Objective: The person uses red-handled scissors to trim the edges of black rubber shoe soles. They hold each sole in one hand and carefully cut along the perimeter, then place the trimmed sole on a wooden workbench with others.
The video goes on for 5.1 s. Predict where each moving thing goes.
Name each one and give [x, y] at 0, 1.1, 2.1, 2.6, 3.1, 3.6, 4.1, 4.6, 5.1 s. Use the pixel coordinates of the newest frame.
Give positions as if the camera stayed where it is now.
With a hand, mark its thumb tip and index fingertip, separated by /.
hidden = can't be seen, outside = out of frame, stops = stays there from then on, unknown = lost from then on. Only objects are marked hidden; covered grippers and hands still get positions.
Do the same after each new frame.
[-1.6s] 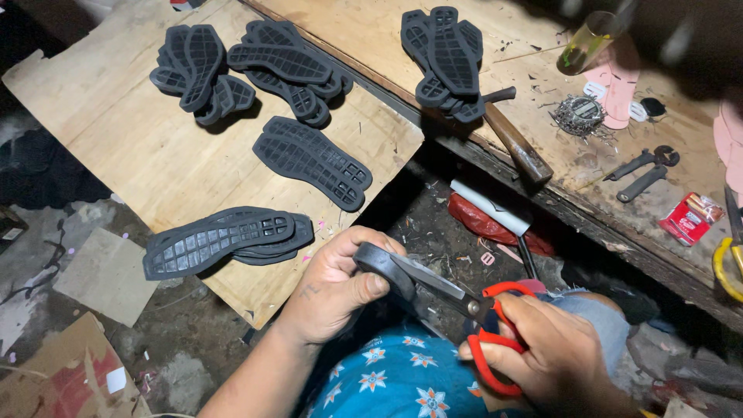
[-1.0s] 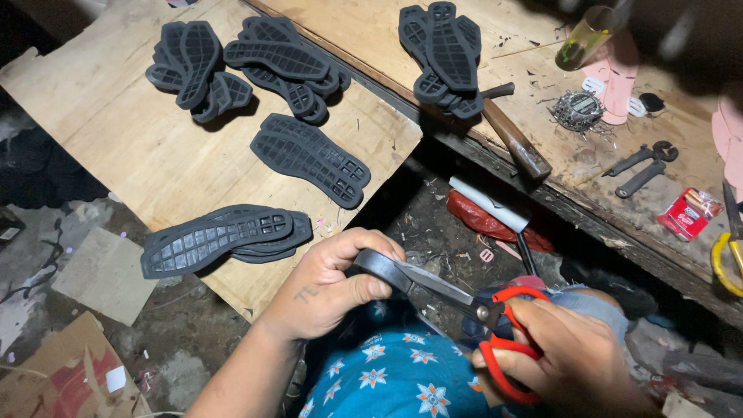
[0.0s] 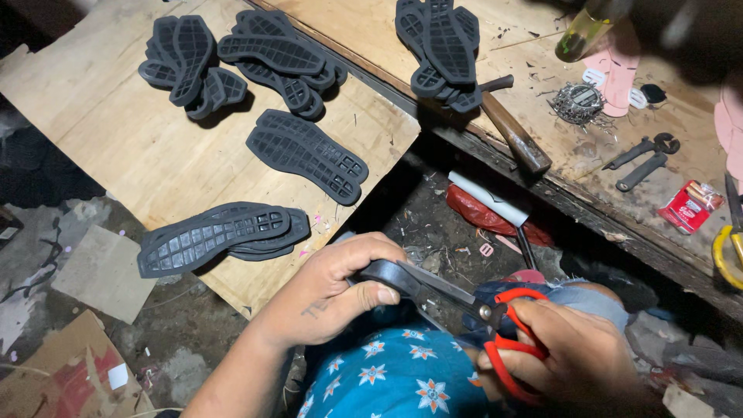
red-handled scissors: [485, 312] [461, 317] [471, 291] [473, 291] [476, 299] [481, 301] [486, 304] [489, 304] [493, 307]
black rubber shoe sole: [390, 283] [371, 269] [396, 300] [400, 303] [402, 310] [399, 313] [387, 320] [380, 328] [376, 338]
left hand: [392, 298]/[400, 266] [374, 311]/[391, 228] [345, 276]/[386, 225] [356, 277]/[392, 226] [356, 286]/[397, 236] [356, 283]/[401, 244] [353, 272]/[411, 254] [358, 269]/[416, 276] [369, 269]/[415, 301]
right hand: [497, 368]/[513, 339] [457, 360]/[477, 317] [467, 339]/[495, 291] [477, 360]/[481, 325] [479, 387]/[469, 342] [470, 352]/[495, 305] [481, 351]/[502, 305] [483, 350]/[505, 305] [498, 361]/[518, 316]

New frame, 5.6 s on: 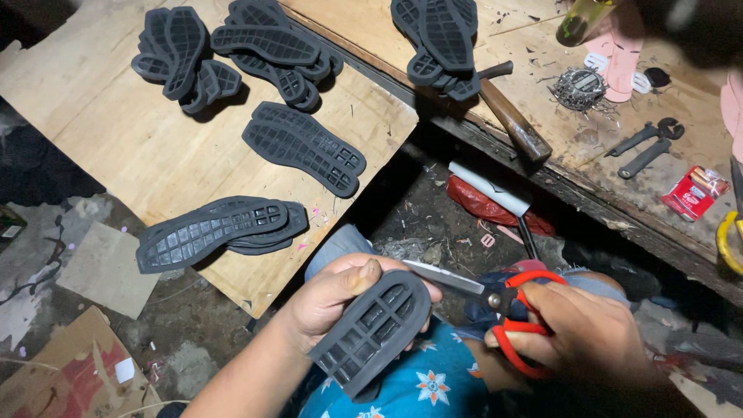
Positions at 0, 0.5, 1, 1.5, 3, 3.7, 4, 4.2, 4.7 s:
red-handled scissors: [495, 300] [499, 286] [504, 232] [492, 248] [487, 276] [489, 284] stops
black rubber shoe sole: [370, 334] [402, 261] [433, 253] [376, 260] [324, 238] [332, 236] [337, 237] [341, 239] [346, 241]
left hand: [370, 265]/[427, 294] [393, 291]/[392, 219] [444, 329]/[413, 293] [391, 305]/[374, 192] [359, 277]/[333, 190] [351, 279]/[343, 193] [356, 282]/[356, 198] [358, 284]/[362, 200] [364, 288]/[371, 202]
right hand: [500, 347]/[517, 303] [494, 340]/[480, 294] [466, 278]/[447, 255] [468, 306]/[465, 250] [490, 321]/[513, 276] [495, 334]/[515, 291] [490, 334]/[511, 287] [488, 334]/[507, 292] [490, 338]/[498, 305]

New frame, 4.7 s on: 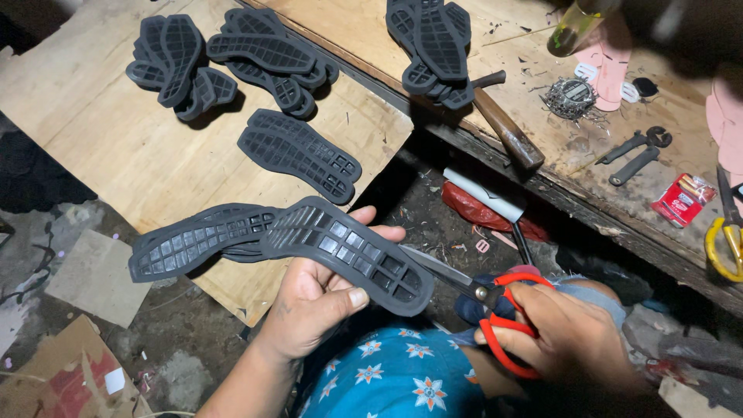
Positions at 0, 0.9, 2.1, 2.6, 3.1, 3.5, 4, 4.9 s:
red-handled scissors: [482, 293] [478, 296] [475, 294] [475, 294] [474, 293] [474, 293] [475, 292] [463, 288]
black rubber shoe sole: [345, 252] [356, 259] [360, 264] [364, 266] [367, 265] [368, 266] [382, 270] [363, 254]
left hand: [363, 298]/[368, 212] [375, 309]/[388, 227] [381, 315]/[392, 236] [387, 317]/[396, 239] [393, 320]/[403, 238] [400, 326]/[409, 244] [416, 331]/[403, 225] [385, 274]/[383, 225]
right hand: [487, 343]/[494, 310] [478, 356]/[495, 309] [472, 343]/[497, 300] [474, 343]/[497, 300] [475, 339]/[499, 295] [480, 331]/[497, 293] [462, 340]/[464, 300] [457, 333]/[478, 297]

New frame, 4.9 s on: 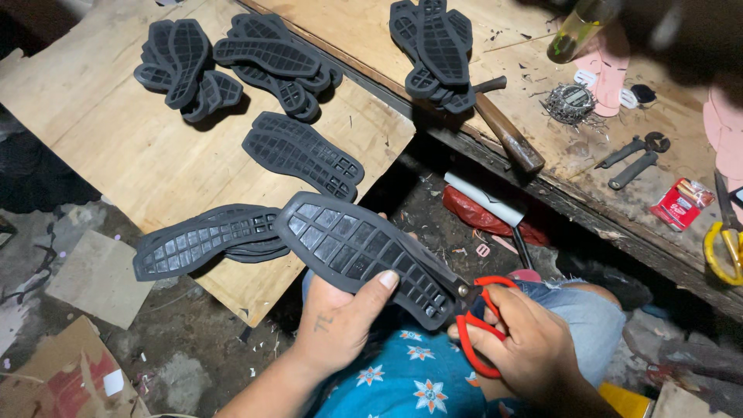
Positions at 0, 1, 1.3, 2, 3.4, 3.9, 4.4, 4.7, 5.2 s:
red-handled scissors: [463, 291] [462, 301] [461, 300] [458, 305] [478, 289] [478, 289] [478, 291] [486, 292] [538, 245]
black rubber shoe sole: [366, 255] [344, 276] [349, 276] [349, 285] [385, 290] [385, 290] [388, 293] [396, 299] [449, 277]
left hand: [388, 275]/[386, 228] [347, 224]/[363, 221] [351, 225]/[367, 222] [326, 221]/[363, 226] [376, 274]/[368, 286] [375, 275]/[369, 287] [377, 279]/[373, 287] [388, 288]/[384, 292] [432, 347]/[440, 350]
right hand: [457, 336]/[478, 300] [456, 344]/[460, 313] [455, 344]/[459, 313] [454, 346]/[455, 312] [472, 331]/[499, 287] [476, 336]/[501, 298] [476, 337]/[504, 296] [477, 336]/[495, 308] [478, 300]/[472, 277]

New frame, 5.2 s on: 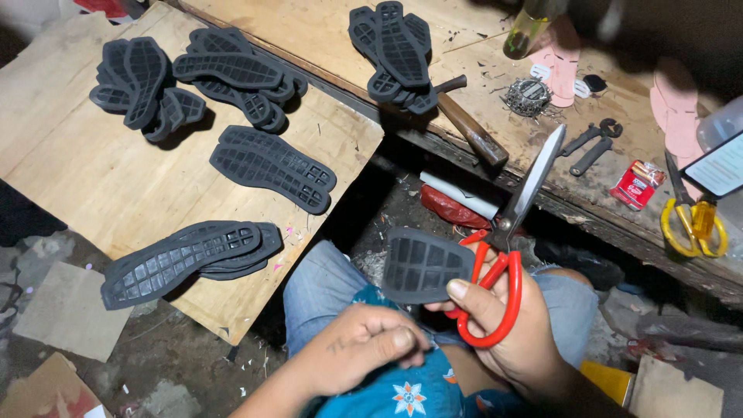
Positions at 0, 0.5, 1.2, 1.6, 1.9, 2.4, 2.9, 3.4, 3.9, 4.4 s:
red-handled scissors: [505, 228] [458, 275] [462, 282] [461, 286] [458, 288] [457, 292] [459, 284] [451, 283] [446, 283] [442, 285]
black rubber shoe sole: [425, 267] [309, 270] [307, 263] [304, 264] [311, 268] [319, 273] [323, 273] [318, 280] [325, 287] [324, 288]
left hand: [413, 336]/[423, 340] [338, 279]/[325, 216] [324, 279]/[327, 216] [325, 282]/[334, 221] [327, 287]/[340, 227] [338, 294]/[349, 236] [341, 293]/[350, 235] [344, 295]/[315, 231] [353, 300]/[316, 240] [350, 300]/[318, 242]
right hand: [454, 286]/[446, 265] [446, 325]/[476, 268] [467, 325]/[490, 280] [465, 328]/[486, 283] [463, 329]/[484, 283] [462, 334]/[480, 291] [465, 328]/[481, 285] [441, 327]/[469, 292] [437, 324]/[461, 291] [435, 330]/[456, 299]

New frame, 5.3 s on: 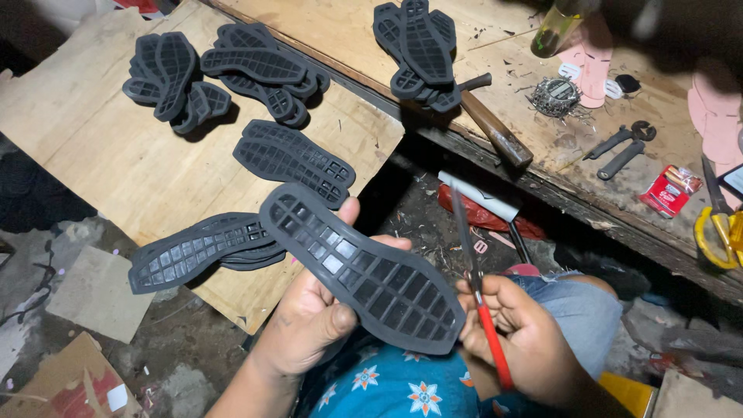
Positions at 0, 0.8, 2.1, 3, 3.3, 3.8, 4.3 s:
red-handled scissors: [475, 282] [472, 297] [467, 303] stops
black rubber shoe sole: [362, 271] [345, 270] [349, 281] [357, 288] [357, 289] [358, 285] [364, 290]
left hand: [345, 313]/[355, 204] [305, 293]/[330, 200] [314, 298]/[343, 209] [322, 304]/[355, 220] [325, 306]/[359, 223] [333, 308]/[363, 223] [342, 313]/[369, 230]
right hand: [464, 336]/[462, 291] [475, 355]/[490, 303] [472, 359]/[491, 310] [475, 362]/[493, 313] [472, 365]/[493, 319] [471, 363]/[493, 314] [477, 385]/[476, 350]

